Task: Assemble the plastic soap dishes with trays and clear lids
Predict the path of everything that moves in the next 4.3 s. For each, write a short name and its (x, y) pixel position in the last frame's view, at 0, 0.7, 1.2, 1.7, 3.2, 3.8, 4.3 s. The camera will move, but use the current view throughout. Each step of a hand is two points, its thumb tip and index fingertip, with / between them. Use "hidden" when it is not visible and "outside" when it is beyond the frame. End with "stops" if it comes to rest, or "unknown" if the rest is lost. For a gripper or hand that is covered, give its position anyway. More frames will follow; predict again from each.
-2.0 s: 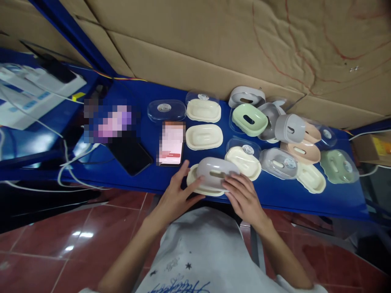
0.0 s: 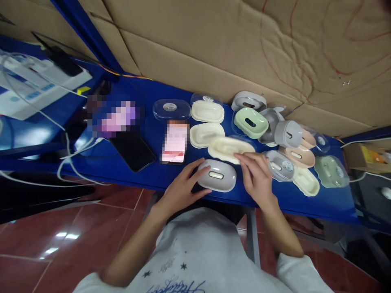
gray slotted soap tray: (217, 175) (217, 177) (216, 174) (218, 173) (240, 145) stops
cream soap dish base: (231, 149) (207, 142) stops
clear lid with sticker: (241, 142) (237, 151) (216, 172) (218, 171) (242, 143) stops
cream soap dish base: (206, 134) (206, 134) (206, 134) (206, 134) (210, 162) (212, 165) (211, 167)
green slotted soap tray: (251, 123) (251, 123) (251, 123) (251, 123) (248, 120) (241, 116) (247, 169)
left hand: (209, 189)/(211, 167) (208, 189)/(209, 163) (210, 187)/(206, 157) (211, 186)/(211, 159) (210, 175)/(213, 170) (210, 179)/(213, 175) (205, 179)/(210, 177)
right hand: (242, 163)/(231, 154) (235, 163)/(234, 147) (214, 187)/(209, 174) (218, 186)/(213, 174) (253, 134)/(250, 127) (238, 123)/(239, 118) (251, 186)/(246, 174)

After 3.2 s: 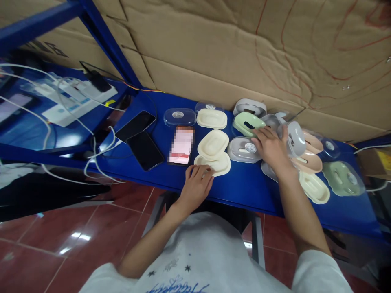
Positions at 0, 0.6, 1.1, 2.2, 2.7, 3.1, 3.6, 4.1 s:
green slotted soap tray: (249, 125) (243, 121) (246, 170) (221, 180) (222, 178) (223, 177) (222, 177) (222, 174)
clear lid with sticker: (180, 116) (180, 116) (180, 116) (180, 116) (180, 116) (181, 117) (178, 110) (215, 176)
left hand: (212, 177)/(216, 173) (212, 181)/(215, 177) (207, 180)/(212, 178) (214, 194)/(218, 171) (213, 193)/(218, 176) (176, 131)/(185, 118) (181, 125)/(180, 107) (210, 191)/(216, 171)
right hand: (254, 138)/(252, 132) (240, 128)/(241, 123) (252, 188)/(246, 176) (220, 197)/(215, 188) (227, 195)/(219, 185) (231, 193)/(229, 178) (231, 192)/(230, 177) (229, 193)/(247, 170)

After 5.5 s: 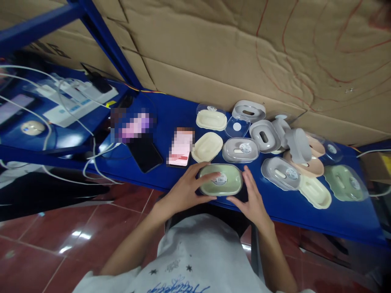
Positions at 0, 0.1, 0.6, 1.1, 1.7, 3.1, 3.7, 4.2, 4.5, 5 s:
gray slotted soap tray: (239, 151) (239, 151) (239, 151) (239, 151) (239, 151) (238, 154) (233, 150) (215, 146) stops
cream soap dish base: (207, 147) (207, 147) (207, 147) (207, 147) (207, 147) (207, 160) (204, 176) (213, 174) stops
clear lid with sticker: (241, 149) (241, 149) (241, 149) (241, 149) (241, 149) (239, 153) (234, 148) (216, 144) stops
green slotted soap tray: (221, 181) (213, 171) (177, 105) (176, 109) stops
clear lid with sticker: (221, 178) (213, 168) (176, 102) (176, 106) stops
black smartphone: (145, 153) (145, 153) (145, 153) (148, 147) (155, 132) (152, 137) stops
left hand: (213, 196)/(219, 174) (206, 183)/(209, 162) (181, 115)/(169, 98) (162, 152)/(150, 143) (165, 145)/(168, 138) (205, 181)/(215, 179) (195, 198)/(207, 197) (201, 187)/(208, 183) (207, 186)/(209, 181) (207, 186)/(208, 183)
right hand: (229, 196)/(243, 172) (230, 195)/(247, 171) (233, 189)/(240, 168) (232, 188)/(233, 171) (233, 188)/(230, 176) (234, 166)/(235, 145) (232, 161)/(235, 141) (238, 161)/(235, 144) (237, 137)/(231, 129) (213, 128)/(212, 127)

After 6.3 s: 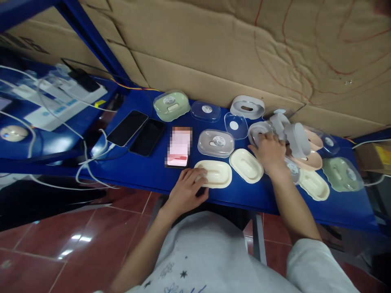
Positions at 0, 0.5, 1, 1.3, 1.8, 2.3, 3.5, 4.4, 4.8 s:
gray slotted soap tray: (261, 134) (246, 168) (233, 185) (218, 182) (216, 177) (216, 176) (217, 177) (240, 126) (240, 126)
clear lid with sticker: (236, 125) (236, 125) (236, 125) (236, 125) (236, 125) (249, 147) (217, 174) (240, 123) (240, 123)
left hand: (205, 185)/(208, 184) (208, 187)/(209, 185) (210, 190)/(213, 186) (208, 193)/(214, 175) (209, 190)/(215, 182) (209, 189)/(213, 179) (209, 191)/(212, 176) (206, 124)/(209, 109) (202, 125)/(199, 110)
right hand: (252, 139)/(257, 136) (264, 176)/(257, 167) (230, 198)/(236, 176) (220, 198)/(211, 181) (236, 151)/(230, 144) (272, 157)/(265, 161) (223, 192)/(216, 177) (251, 113)/(255, 97) (255, 113)/(256, 105)

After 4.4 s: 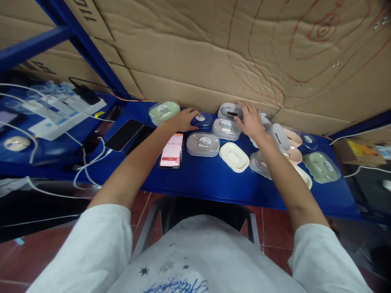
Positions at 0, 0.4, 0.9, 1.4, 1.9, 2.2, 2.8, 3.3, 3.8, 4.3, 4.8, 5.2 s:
clear lid with sticker: (200, 120) (190, 116) (204, 187) (203, 174) (205, 174) (205, 178) (222, 164) (225, 165) (210, 162) (200, 135) (199, 131) (199, 131)
gray slotted soap tray: (232, 112) (232, 111) (235, 177) (234, 191) (235, 156) (232, 155) (223, 165) (224, 165) (209, 163) (200, 137) (199, 133) (199, 133)
gray soap dish with clear lid: (261, 165) (261, 165) (261, 165) (261, 165) (261, 165) (261, 165) (261, 165) (261, 165) (265, 162) (240, 164) (216, 151) (214, 150)
gray slotted soap tray: (280, 137) (280, 137) (280, 137) (280, 137) (280, 137) (280, 137) (280, 137) (280, 137) (280, 137) (280, 137) (275, 142) (227, 175)
left hand: (197, 129)/(199, 116) (190, 128)/(188, 116) (197, 200)/(199, 186) (197, 187)/(199, 172) (202, 186)/(206, 176) (200, 191)/(203, 180) (218, 180)/(219, 167) (219, 179)/(224, 161) (203, 173)/(206, 158) (206, 155)/(208, 139) (212, 170)/(223, 158) (225, 192)/(231, 183)
right hand: (235, 118)/(237, 104) (238, 118)/(239, 111) (236, 190)/(232, 181) (236, 208)/(231, 197) (231, 169)/(232, 160) (228, 166)/(229, 156) (238, 180)/(245, 159) (230, 180)/(229, 164) (239, 175)/(241, 157) (241, 183)/(242, 166) (267, 154)/(272, 147) (255, 162)/(256, 149)

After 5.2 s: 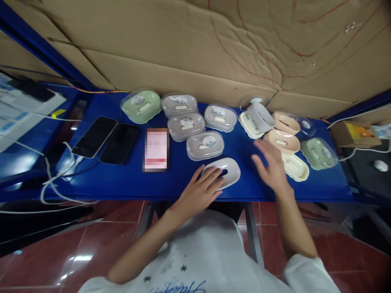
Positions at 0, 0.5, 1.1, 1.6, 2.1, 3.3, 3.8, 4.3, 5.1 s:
gray slotted soap tray: (221, 173) (203, 176) (203, 179) (199, 175) (181, 172) (211, 175) stops
gray slotted soap tray: (260, 117) (253, 144) (244, 161) stops
cream soap dish base: (250, 125) (250, 125) (252, 125) (246, 148) (221, 181) hidden hidden hidden hidden
left hand: (220, 191)/(226, 181) (198, 192)/(203, 184) (201, 193)/(202, 188) (197, 190)/(198, 183) (181, 191)/(180, 185) (205, 186)/(210, 178) (201, 187)/(205, 178) (196, 187)/(200, 176) (198, 190)/(201, 184)
right hand: (252, 157)/(252, 142) (261, 159)/(258, 151) (254, 138)/(253, 134) (259, 161)/(257, 156) (232, 199)/(225, 193) (223, 184)/(220, 170) (256, 162)/(246, 153) (248, 134)/(250, 117) (257, 147)/(262, 120)

